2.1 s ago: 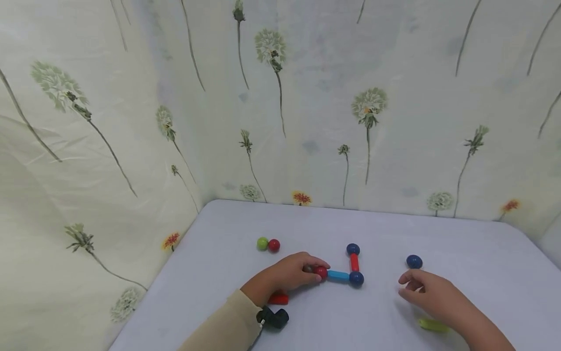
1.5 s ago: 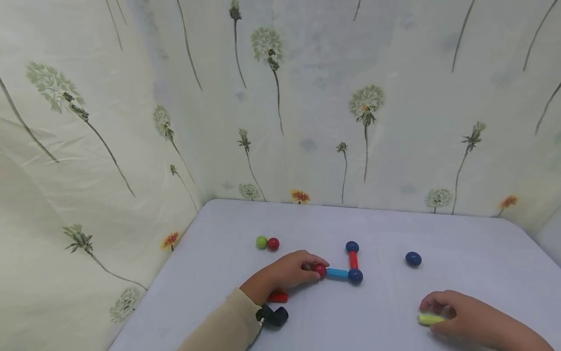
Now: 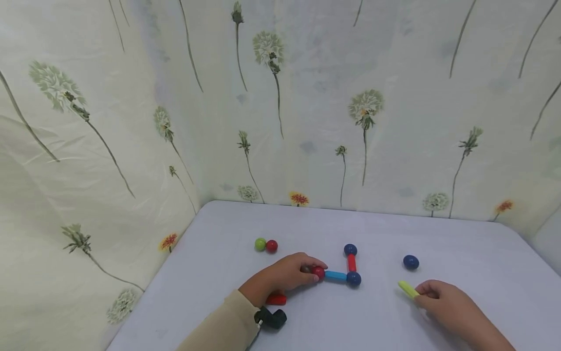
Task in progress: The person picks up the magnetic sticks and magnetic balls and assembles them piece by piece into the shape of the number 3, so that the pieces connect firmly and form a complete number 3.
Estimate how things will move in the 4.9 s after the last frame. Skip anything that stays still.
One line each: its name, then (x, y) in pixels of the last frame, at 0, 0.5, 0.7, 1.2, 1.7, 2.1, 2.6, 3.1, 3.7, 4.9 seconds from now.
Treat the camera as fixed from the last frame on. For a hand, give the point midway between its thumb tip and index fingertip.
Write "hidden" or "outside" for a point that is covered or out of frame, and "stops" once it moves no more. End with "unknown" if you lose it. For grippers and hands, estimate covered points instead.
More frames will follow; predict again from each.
yellow-green magnetic stick: (409, 291) (398, 283) (392, 281) (378, 264) (368, 249) (361, 238) (353, 233) (351, 233) (352, 234) (352, 240)
right hand: (419, 294) (409, 288) (404, 284) (389, 266) (376, 250) (371, 241) (364, 236) (362, 236) (364, 235) (359, 237)

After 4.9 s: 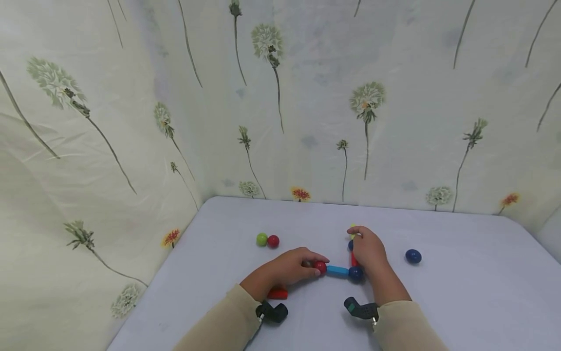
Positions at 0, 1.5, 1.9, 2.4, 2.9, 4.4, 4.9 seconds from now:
dark blue magnetic ball: (413, 256) hidden hidden (417, 252) (408, 250) (362, 225) (355, 220)
right hand: (361, 232) (399, 224) (419, 236) (419, 247) (415, 245) (369, 221) (364, 217)

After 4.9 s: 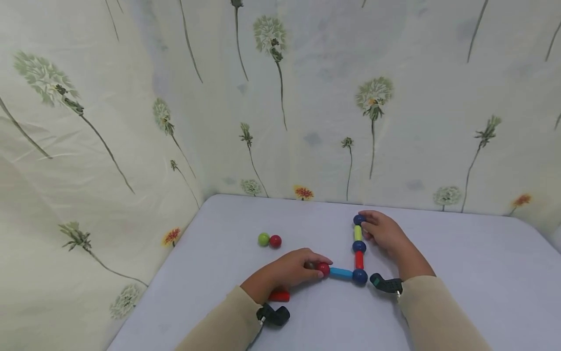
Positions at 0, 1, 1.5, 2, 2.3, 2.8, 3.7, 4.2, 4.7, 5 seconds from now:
peach magnetic stick: hidden hidden hidden (275, 285) (275, 285) (275, 285) (276, 283) (283, 260) (307, 245) (313, 240)
left hand: (337, 267) (337, 266) (333, 260) (310, 261) (290, 271) (282, 279) (282, 279) (290, 257) (313, 244) (319, 239)

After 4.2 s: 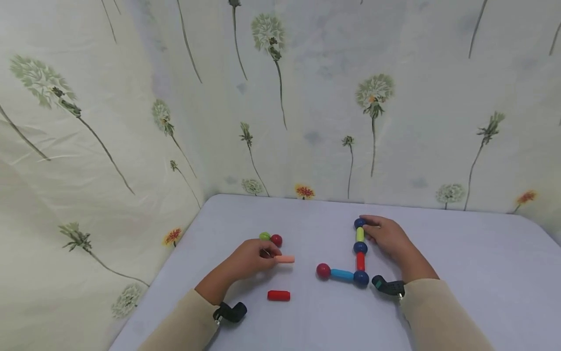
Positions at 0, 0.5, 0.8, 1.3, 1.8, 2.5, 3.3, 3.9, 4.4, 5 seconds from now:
peach magnetic stick: (284, 259) (308, 245) (314, 239) (326, 228) (335, 224) (343, 226) stops
left hand: (290, 257) (314, 244) (320, 238) (332, 227) (340, 222) (347, 223) (323, 208) (278, 217) (277, 232) (278, 236)

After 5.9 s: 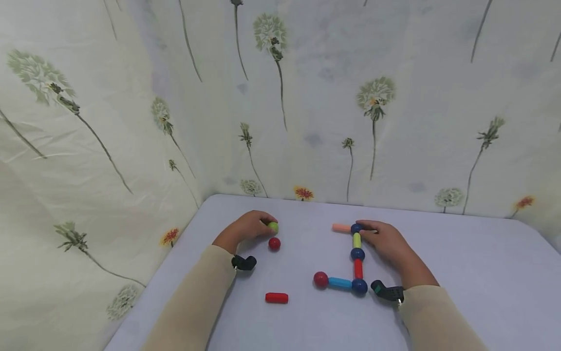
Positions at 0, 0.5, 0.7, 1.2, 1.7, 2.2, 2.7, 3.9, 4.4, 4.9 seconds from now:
green magnetic ball: (273, 227) (282, 223) (290, 222) (315, 225) (326, 226) stops
left hand: (286, 226) (296, 223) (302, 222) (325, 223) (336, 223) (336, 223) (335, 224) (336, 231) (311, 272) (294, 287)
right hand: (365, 226) (366, 226) (365, 226) (366, 225) (365, 226) (366, 226) (369, 238) (367, 251) stops

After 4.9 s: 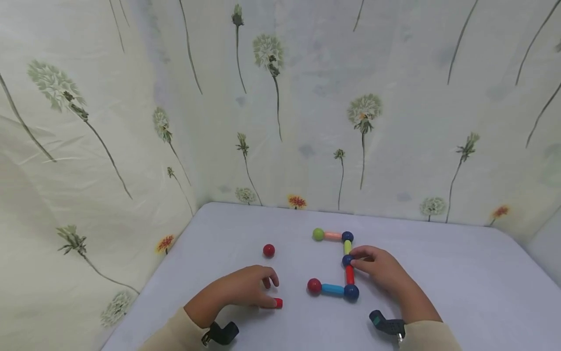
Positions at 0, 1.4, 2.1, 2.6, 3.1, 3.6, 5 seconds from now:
red magnetic stick: (273, 303) (279, 298) (286, 275) (304, 257) (318, 256) (327, 257) (332, 259)
left hand: (288, 291) (285, 293) (293, 274) (309, 258) (323, 255) (331, 255) (327, 245)

